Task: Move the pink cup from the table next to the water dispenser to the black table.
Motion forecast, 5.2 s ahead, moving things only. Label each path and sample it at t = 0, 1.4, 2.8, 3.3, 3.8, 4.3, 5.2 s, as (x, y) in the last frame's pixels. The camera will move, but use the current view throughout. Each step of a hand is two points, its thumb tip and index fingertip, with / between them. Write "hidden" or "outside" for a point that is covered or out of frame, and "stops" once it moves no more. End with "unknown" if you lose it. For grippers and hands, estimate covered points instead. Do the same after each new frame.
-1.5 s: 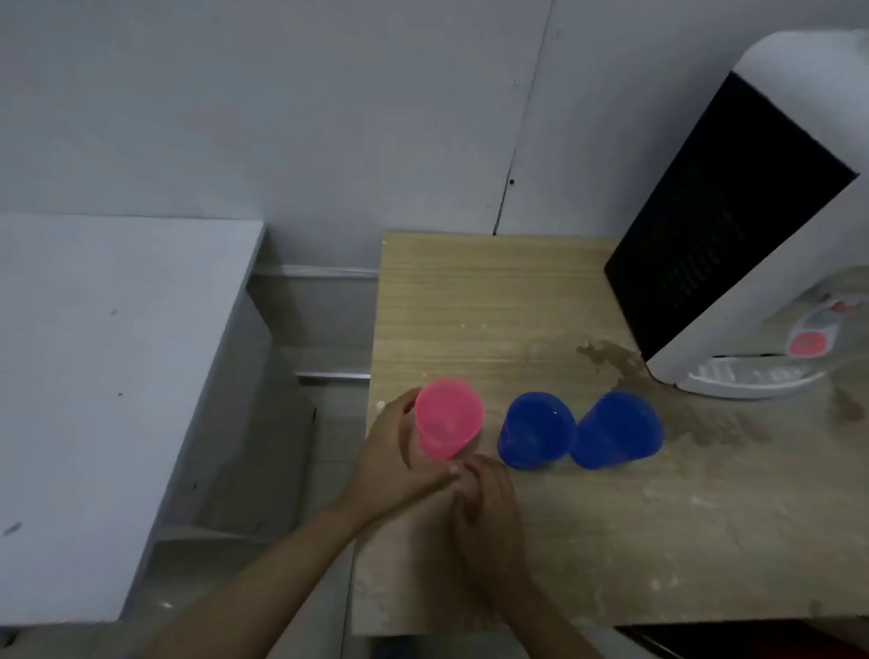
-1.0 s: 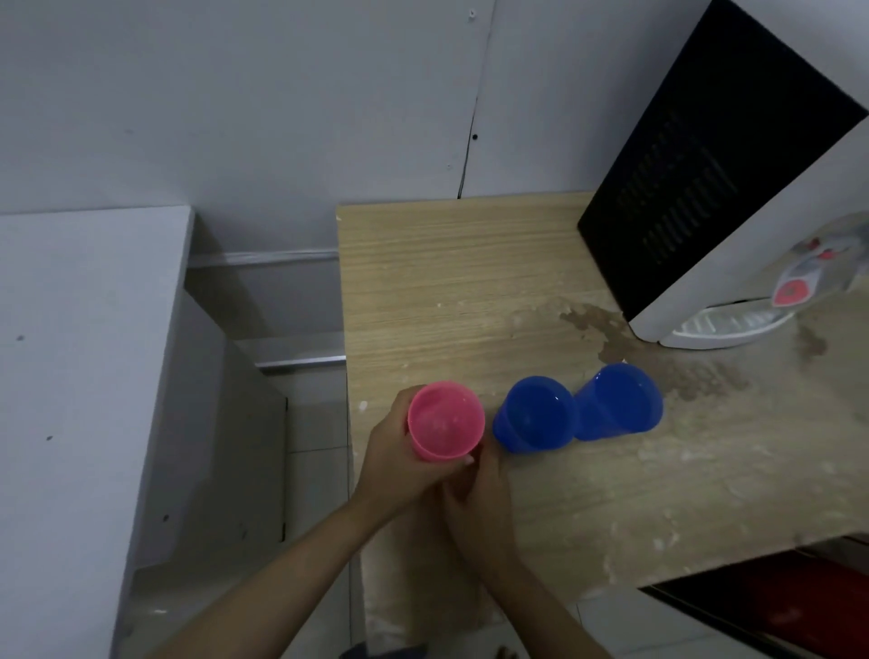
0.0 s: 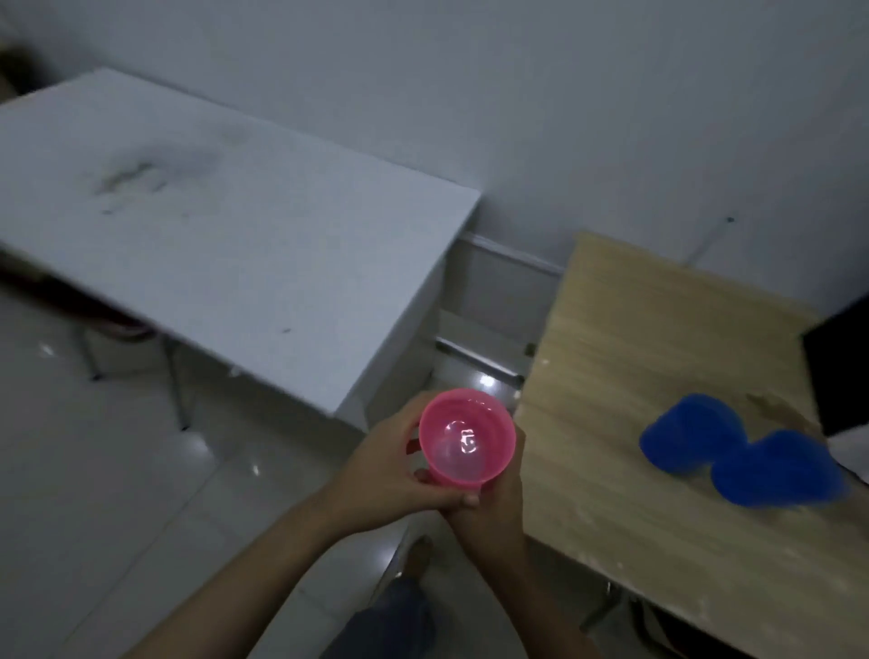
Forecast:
pink plastic cup: (466, 439) outside outside outside outside outside outside
left hand: (481, 499)/(475, 393) outside outside outside outside outside outside
right hand: (417, 480)/(474, 408) outside outside outside outside outside outside

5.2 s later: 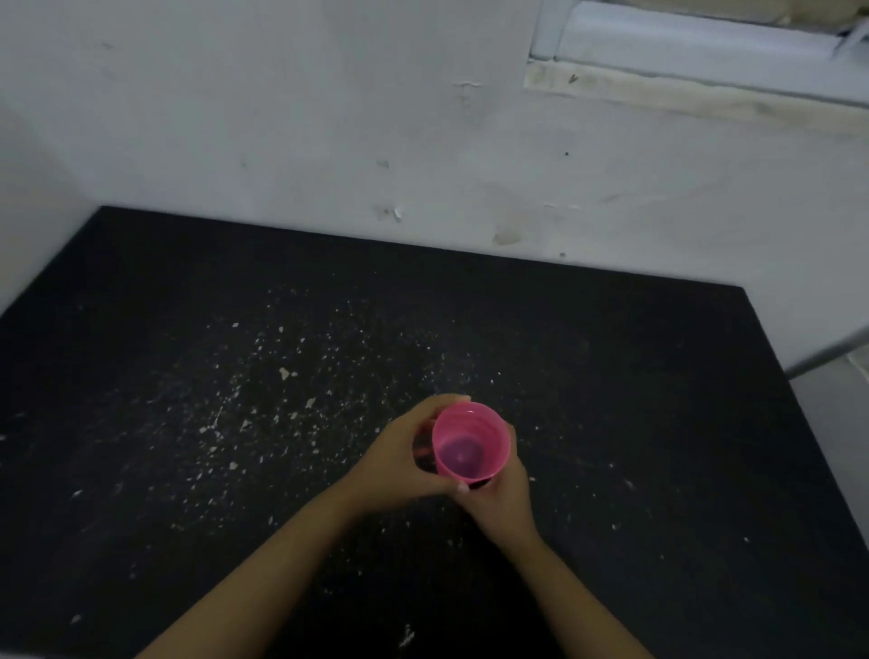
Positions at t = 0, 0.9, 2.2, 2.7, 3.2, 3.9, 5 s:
pink plastic cup: (470, 443) (460, 352) (470, 296) (468, 299) (468, 299) hidden hidden
left hand: (472, 487)/(470, 398) (461, 382)/(458, 318) (468, 322)/(466, 272) (439, 373)/(431, 338) (453, 447)/(462, 436) unknown
right hand: (438, 474)/(472, 412) (435, 382)/(465, 331) (442, 326)/(477, 286) (469, 369)/(489, 338) (493, 454)/(493, 455) unknown

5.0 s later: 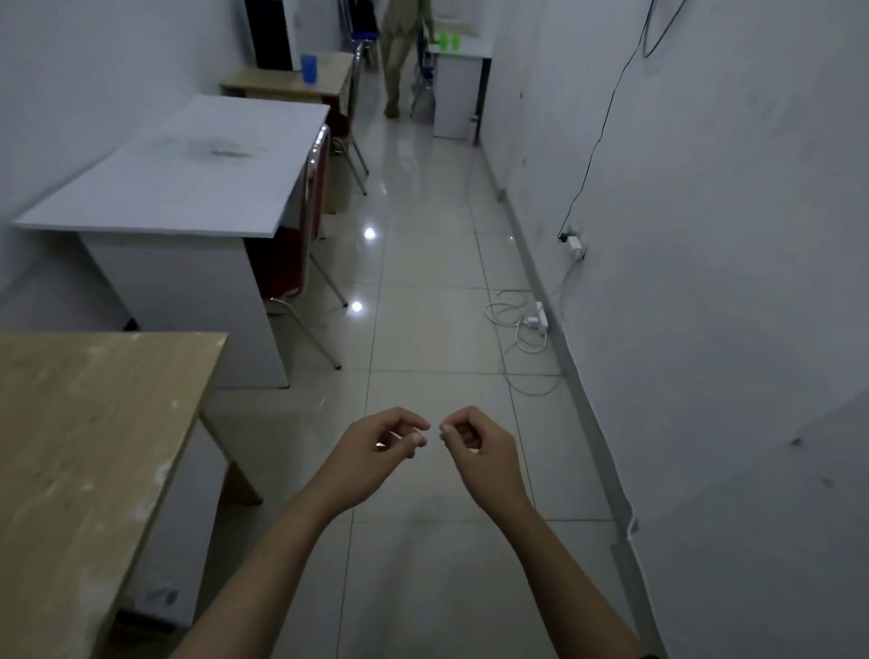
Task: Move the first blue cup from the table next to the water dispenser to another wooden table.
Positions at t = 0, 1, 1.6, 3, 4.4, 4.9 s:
left hand: (418, 436)/(429, 432) (432, 179)/(436, 178) (427, 119)/(430, 122) (373, 59)/(375, 60) (311, 70)/(303, 68) (316, 69)/(300, 63)
right hand: (446, 429)/(442, 435) (451, 185)/(448, 181) (448, 124)/(445, 120) (382, 54)/(381, 54) (314, 68)/(300, 64) (313, 55)/(297, 49)

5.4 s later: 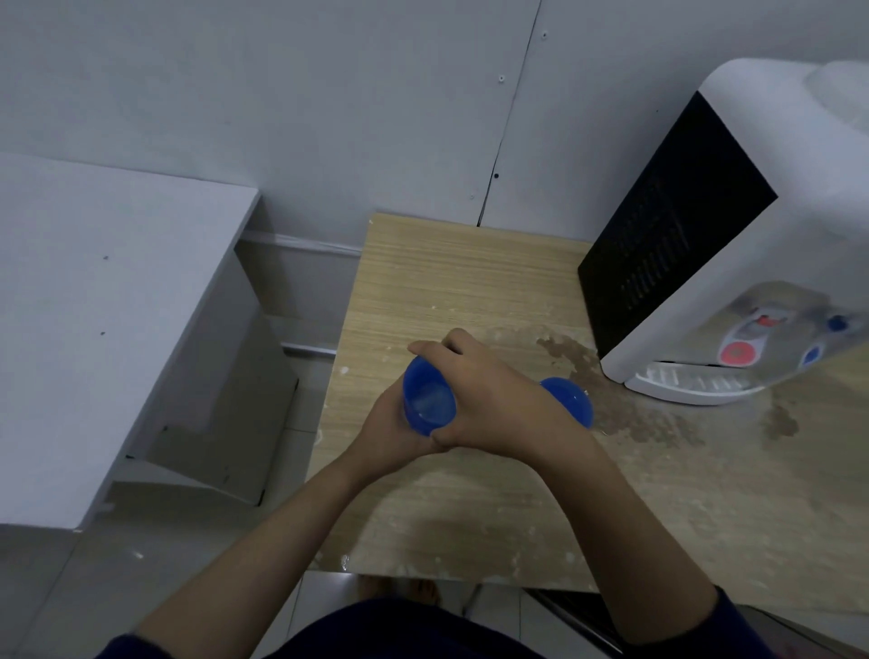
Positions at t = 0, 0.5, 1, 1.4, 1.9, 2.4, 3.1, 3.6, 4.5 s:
blue plastic cup: (432, 397) (438, 396) (422, 402) (286, 454) outside hidden hidden hidden hidden
left hand: (460, 432)/(450, 378) (456, 436)/(447, 376) (442, 448)/(426, 385) (329, 492)/(284, 425) outside unknown
right hand: (428, 430)/(406, 337) (412, 456)/(441, 316) (397, 459)/(411, 360) (256, 538)/(255, 417) outside unknown

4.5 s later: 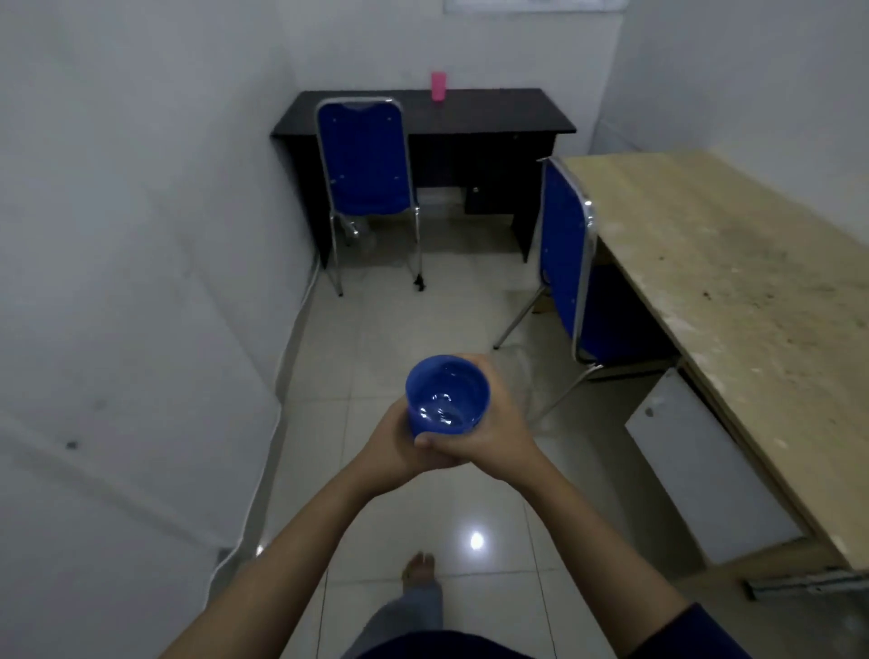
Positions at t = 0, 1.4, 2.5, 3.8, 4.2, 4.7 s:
blue plastic cup: (447, 397) (801, 286) outside outside stops
left hand: (468, 450)/(466, 398) (786, 299)/(815, 287) outside outside (856, 292)/outside (832, 281)/(856, 276)
right hand: (415, 434)/(440, 360) (770, 269)/(823, 265) outside outside (868, 283)/outside (867, 296)/(868, 289)

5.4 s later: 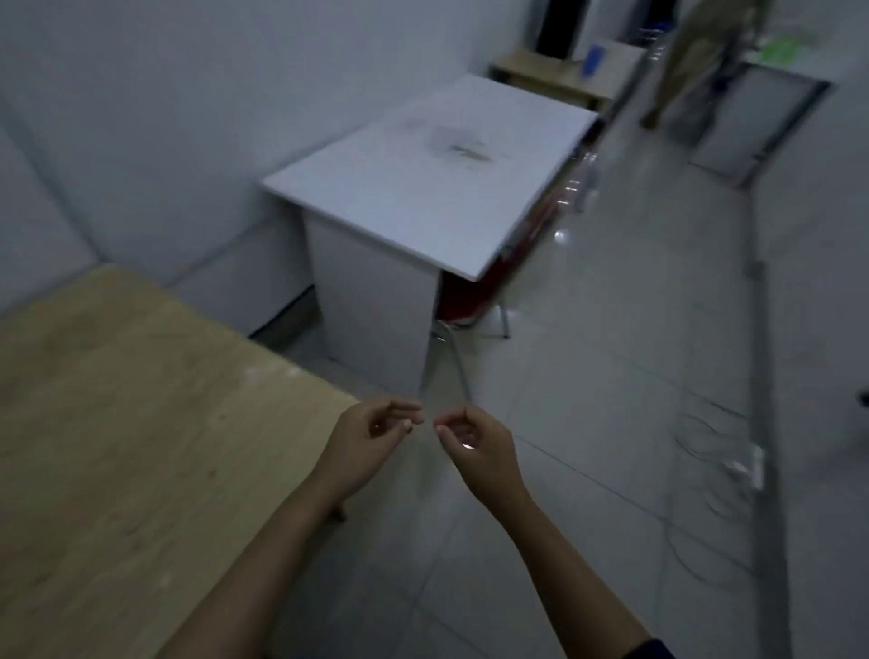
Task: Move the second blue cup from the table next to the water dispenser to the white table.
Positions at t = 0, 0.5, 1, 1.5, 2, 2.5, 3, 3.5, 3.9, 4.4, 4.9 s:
left hand: (404, 424)/(419, 410) (655, 406)/(676, 402) (713, 255)/(731, 248) (743, 190)/(757, 184) (748, 140)/(759, 133) (729, 96)/(738, 89) (680, 62)/(684, 57) (615, 35)/(618, 28) (596, 41)/(591, 35) (601, 55)/(580, 51) (598, 51)/(586, 42)
right hand: (440, 432)/(437, 429) (676, 428)/(682, 420) (739, 268)/(745, 254) (762, 201)/(765, 191) (761, 146)/(762, 139) (743, 104)/(742, 100) (692, 65)/(691, 61) (627, 41)/(627, 37) (603, 50)/(599, 39) (595, 67)/(583, 57) (597, 63)/(579, 56)

